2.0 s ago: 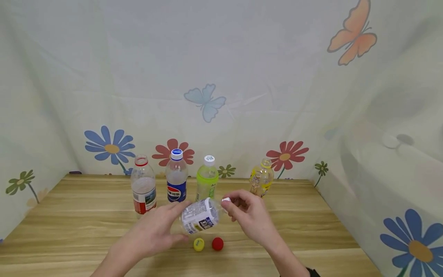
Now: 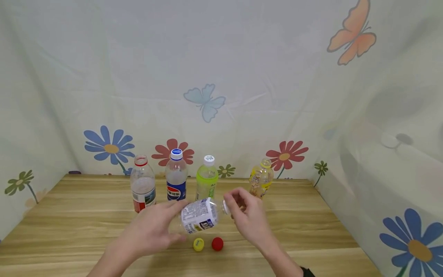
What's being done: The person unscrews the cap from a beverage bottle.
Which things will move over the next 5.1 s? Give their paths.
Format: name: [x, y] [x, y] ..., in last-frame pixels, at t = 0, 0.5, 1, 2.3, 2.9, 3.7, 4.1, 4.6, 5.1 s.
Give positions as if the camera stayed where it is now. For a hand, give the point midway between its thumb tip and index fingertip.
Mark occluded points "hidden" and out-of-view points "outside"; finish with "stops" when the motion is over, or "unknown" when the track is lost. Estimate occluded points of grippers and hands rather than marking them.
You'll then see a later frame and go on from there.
left hand: [194, 216] [196, 218] [198, 222] [200, 221] [202, 224] [194, 214] stops
right hand: [227, 197] [230, 201] [233, 202] [238, 204] [239, 205] [226, 200] stops

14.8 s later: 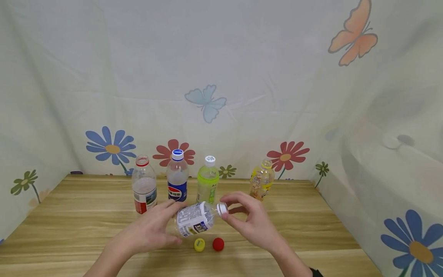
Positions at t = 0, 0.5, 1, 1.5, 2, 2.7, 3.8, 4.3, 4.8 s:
clear bottle with white label: [192, 220] [193, 221] [193, 222] [192, 222] [192, 221] [191, 221] [187, 210] stops
white cap with QR code: [222, 209] [223, 211] [223, 211] [222, 211] [222, 211] [222, 211] [228, 221] [233, 235] [232, 242]
left hand: [192, 220] [192, 220] [192, 221] [192, 221] [192, 221] [191, 221] [188, 211] stops
right hand: [225, 206] [224, 205] [225, 208] [223, 209] [224, 207] [225, 210] [228, 220] [234, 234] [234, 240]

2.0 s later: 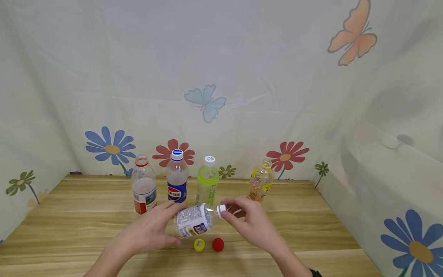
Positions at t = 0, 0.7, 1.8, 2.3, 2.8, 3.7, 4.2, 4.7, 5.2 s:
clear bottle with white label: [192, 222] [191, 221] [186, 210] [186, 209] [186, 209] [187, 210] [188, 211] [194, 215] [202, 219]
white cap with QR code: [221, 211] [222, 211] [228, 221] [233, 236] [232, 243] stops
left hand: [191, 221] [191, 221] [188, 212] [188, 210] [188, 211] [189, 211] [189, 212] [196, 216] [203, 222]
right hand: [223, 207] [225, 210] [228, 220] [233, 234] [234, 241] [235, 241] [228, 233] [214, 213] [211, 214]

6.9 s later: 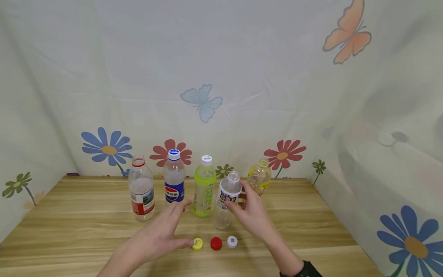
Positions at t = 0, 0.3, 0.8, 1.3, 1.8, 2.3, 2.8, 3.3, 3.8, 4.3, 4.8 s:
clear bottle with white label: [227, 200] [230, 197] [230, 190] stops
green-label bottle with white cap: [204, 186] [204, 186] [204, 186] [204, 186] [204, 186] [204, 186] [204, 186] [203, 187] [202, 192] [201, 201] [198, 208]
right hand: [232, 190] [236, 186] [236, 179] [238, 176] [238, 172] [222, 168] [208, 162] [203, 162] [208, 166] [215, 172] [219, 184]

